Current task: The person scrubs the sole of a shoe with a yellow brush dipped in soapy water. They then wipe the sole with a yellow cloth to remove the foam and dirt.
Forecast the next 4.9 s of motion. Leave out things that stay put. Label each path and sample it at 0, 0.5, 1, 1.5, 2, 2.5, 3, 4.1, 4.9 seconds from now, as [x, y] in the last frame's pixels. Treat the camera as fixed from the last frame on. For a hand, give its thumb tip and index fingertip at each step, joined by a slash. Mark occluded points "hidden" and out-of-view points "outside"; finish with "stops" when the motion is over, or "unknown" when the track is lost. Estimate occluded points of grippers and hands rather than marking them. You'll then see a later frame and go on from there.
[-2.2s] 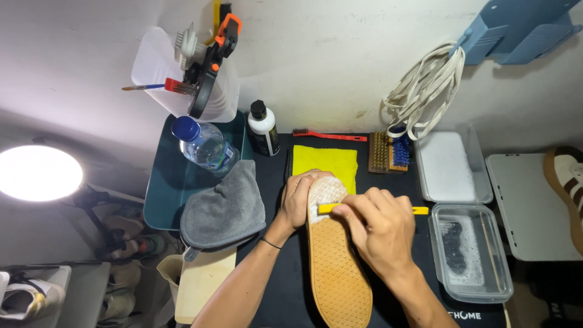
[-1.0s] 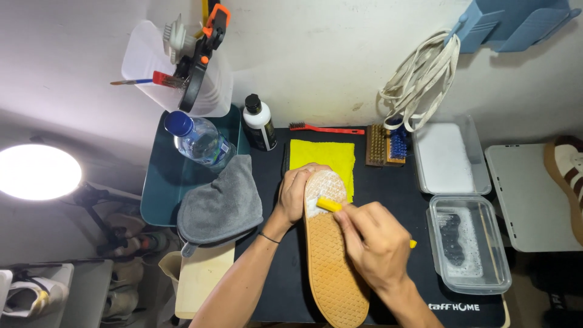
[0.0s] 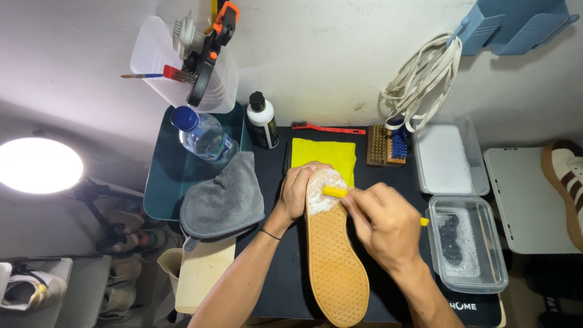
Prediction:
yellow brush: [374, 206] [373, 195] [371, 199] [362, 201] [379, 192] [392, 196] [389, 191] [368, 170] [358, 182]
left hand: [311, 165]/[333, 172] [313, 164]/[338, 164] [359, 250]/[295, 200] [363, 249]/[296, 199] [356, 246]/[296, 197] stops
right hand: [346, 197]/[347, 198] [345, 197]/[343, 199] [346, 206]/[346, 198] [329, 202]/[343, 211] [343, 190]/[357, 199] [359, 188]/[371, 201] [357, 185]/[367, 196] [330, 173]/[346, 183] [319, 190]/[334, 191]

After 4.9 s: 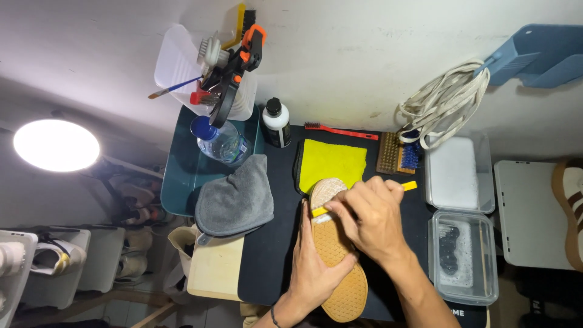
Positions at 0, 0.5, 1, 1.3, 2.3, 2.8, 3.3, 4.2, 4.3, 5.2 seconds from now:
yellow brush: [363, 199] [364, 201] [368, 209] [377, 211] [373, 210] [368, 219] [389, 206] [367, 217] [391, 205] [363, 208]
right hand: [325, 204]/[340, 204] [327, 205]/[342, 205] [332, 207]/[345, 212] [347, 201]/[357, 208] [335, 212]/[345, 210] [334, 212]/[342, 218] [358, 197]/[362, 204] [332, 210]/[343, 216] [360, 189]/[368, 200] [328, 202]/[339, 209]

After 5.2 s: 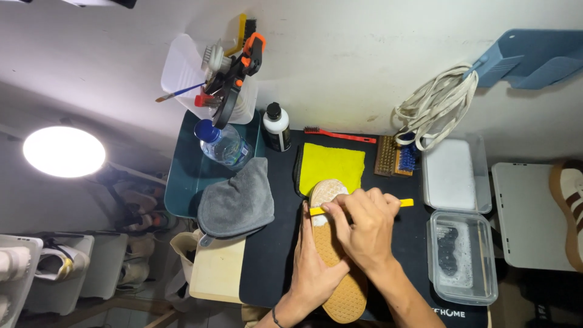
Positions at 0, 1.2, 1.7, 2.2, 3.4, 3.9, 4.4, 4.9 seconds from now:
yellow brush: [361, 207] [372, 181] [364, 179] [362, 183] [358, 195] [376, 194] [387, 207] [385, 197]
right hand: [326, 201]/[338, 208] [332, 173]/[346, 180] [325, 176]/[341, 181] [320, 182]/[336, 183] [320, 204]/[334, 203] [336, 197]/[349, 196] [351, 205]/[360, 211] [347, 200]/[359, 202]

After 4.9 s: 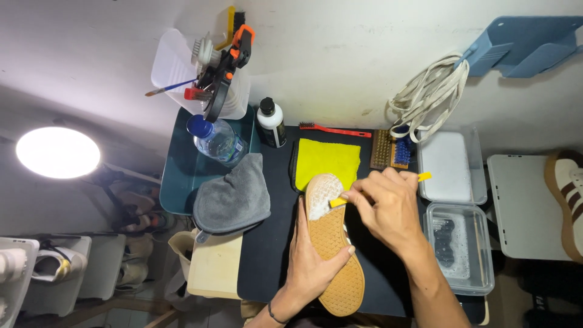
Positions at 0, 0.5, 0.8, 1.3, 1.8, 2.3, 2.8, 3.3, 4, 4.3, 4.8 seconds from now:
yellow brush: [380, 189] [365, 176] [381, 184] [382, 196] [373, 197] [362, 195] [356, 194] [360, 181] [383, 199] [378, 207] [376, 197]
right hand: [342, 192]/[355, 195] [328, 181]/[339, 183] [346, 177]/[354, 184] [347, 195]/[355, 199] [337, 196]/[347, 202] [325, 198]/[338, 201] [321, 194]/[332, 200] [324, 182]/[335, 189] [352, 186]/[358, 196] [343, 195]/[351, 202] [341, 188]/[349, 195]

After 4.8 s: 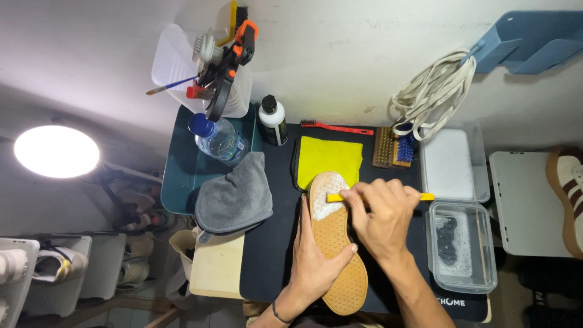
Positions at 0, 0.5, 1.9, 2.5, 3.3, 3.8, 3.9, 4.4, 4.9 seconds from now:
yellow brush: [380, 197] [376, 189] [384, 209] [390, 200] [380, 184] [397, 195] [399, 203] [459, 186] [447, 188]
right hand: [344, 187]/[352, 194] [338, 179]/[350, 184] [350, 196]/[359, 204] [359, 184]/[364, 195] [345, 172]/[355, 179] [383, 190]/[385, 191] [390, 202]/[384, 198] [465, 185]/[458, 179] [449, 183]/[447, 181]

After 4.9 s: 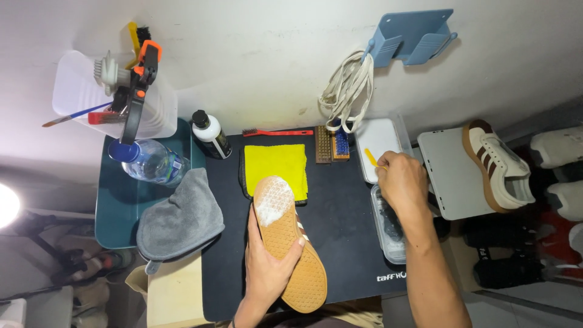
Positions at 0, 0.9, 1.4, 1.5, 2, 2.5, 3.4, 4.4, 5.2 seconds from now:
yellow cloth: [275, 169] [275, 172] [282, 179] [275, 182] [268, 185] [280, 189] [300, 217] [270, 187] [268, 194]
left hand: [301, 240]/[253, 206] [297, 245]/[241, 213] [302, 243]/[245, 206] [302, 242]/[247, 204] [300, 241]/[246, 203] [299, 240]/[248, 203] [300, 241]/[248, 203] [299, 241]/[249, 201] [297, 245]/[259, 211]
right hand: [383, 168]/[381, 167] [291, 184]/[294, 182] [280, 184]/[291, 177] [269, 190]/[277, 181] [282, 187]/[267, 184] [298, 195]/[279, 195] [314, 212]/[295, 218] [260, 196]/[255, 179] [261, 212]/[248, 215]

